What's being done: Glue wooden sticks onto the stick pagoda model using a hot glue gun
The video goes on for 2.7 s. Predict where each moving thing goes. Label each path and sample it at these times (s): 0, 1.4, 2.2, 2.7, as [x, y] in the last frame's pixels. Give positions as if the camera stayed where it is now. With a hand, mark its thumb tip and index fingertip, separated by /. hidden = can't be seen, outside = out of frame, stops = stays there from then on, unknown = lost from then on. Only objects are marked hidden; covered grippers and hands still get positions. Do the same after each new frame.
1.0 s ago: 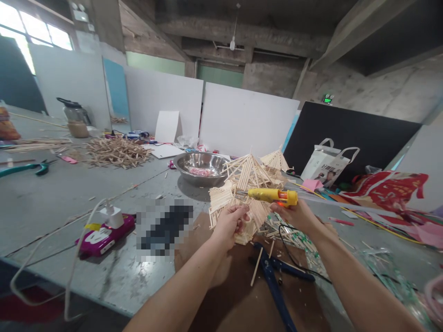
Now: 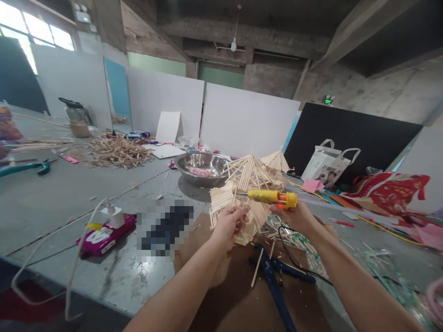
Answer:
yellow hot glue gun: [272, 197] [331, 236] [342, 235] [378, 241]
thin wooden stick: [257, 267] [257, 267] [262, 255] hidden
left hand: [249, 209]/[246, 214] [251, 266]/[251, 270] [259, 269]/[256, 269] [277, 245]/[272, 244]
right hand: [270, 210]/[273, 211] [339, 234]/[323, 235] [350, 236]/[332, 235] [376, 243]/[360, 242]

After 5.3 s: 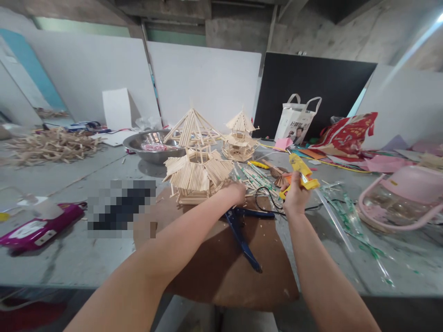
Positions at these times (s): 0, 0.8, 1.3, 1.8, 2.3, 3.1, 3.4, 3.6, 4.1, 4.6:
yellow hot glue gun: [300, 172] [281, 174] [267, 178] [268, 179] [260, 182] [267, 179] [269, 177] [265, 179] stops
thin wooden stick: hidden [244, 195] [246, 196] [239, 190] [242, 192] [246, 196] [205, 169] [194, 155] [192, 148] [194, 145]
right hand: [297, 172]/[287, 177] [270, 179]/[272, 178] [252, 190]/[257, 184] [253, 190]/[257, 183] [246, 194]/[249, 187] [252, 189]/[258, 183] [254, 187]/[260, 184] [252, 190]/[257, 187] stops

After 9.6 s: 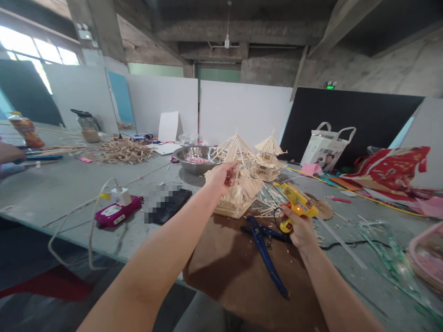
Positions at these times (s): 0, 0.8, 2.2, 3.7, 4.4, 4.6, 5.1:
yellow hot glue gun: [298, 200] [298, 201] [284, 211] [284, 210] [284, 209] [283, 210] [276, 217]
thin wooden stick: [237, 155] [237, 155] [247, 203] stops
left hand: [236, 163]/[236, 165] [237, 163]/[235, 165] [242, 212]/[240, 217] stops
right hand: [283, 207]/[286, 206] [284, 207]/[286, 206] [272, 217]/[275, 218] [272, 217]/[277, 218] [273, 216]/[279, 220] [272, 218]/[276, 221] [267, 225]/[270, 224]

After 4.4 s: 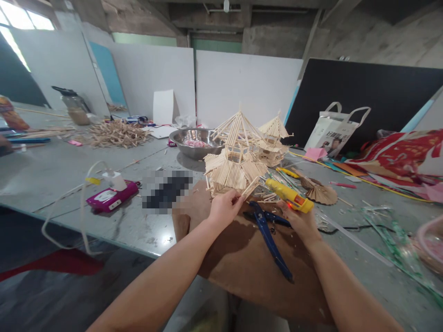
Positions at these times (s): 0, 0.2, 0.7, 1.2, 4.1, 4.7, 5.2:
yellow hot glue gun: [290, 195] [289, 195] [280, 203] [276, 205] [266, 149] [290, 159] [286, 156]
thin wooden stick: [250, 188] [249, 189] [249, 187] [249, 188] [232, 174] [234, 134] [234, 132]
left hand: [243, 196]/[240, 202] [243, 197]/[240, 202] [244, 197]/[240, 203] [243, 197]/[241, 200] [230, 187]/[230, 196] [237, 147]/[235, 159] [236, 145]/[233, 156]
right hand: [278, 202]/[283, 206] [276, 203]/[280, 206] [270, 210]/[273, 209] [268, 214]/[275, 216] [258, 156]/[264, 160] [275, 166]/[280, 172] [271, 163]/[278, 169]

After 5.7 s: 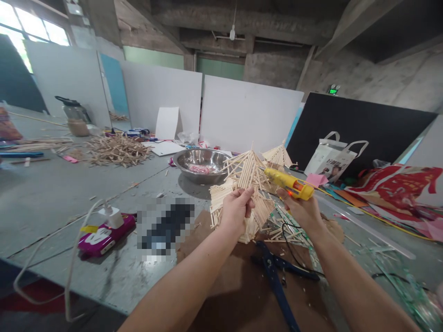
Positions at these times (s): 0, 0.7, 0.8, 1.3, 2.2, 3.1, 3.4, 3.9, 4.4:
yellow hot glue gun: [289, 183] [284, 180] [284, 180] [284, 180] [284, 180] [283, 180] [283, 180] [286, 181] [299, 189]
right hand: [277, 190]/[284, 200] [273, 186]/[278, 193] [273, 186]/[278, 194] [273, 187]/[277, 193] [273, 188]/[278, 196] [273, 188]/[277, 195] [273, 188]/[277, 195] [274, 189]/[281, 198] [283, 196]/[292, 207]

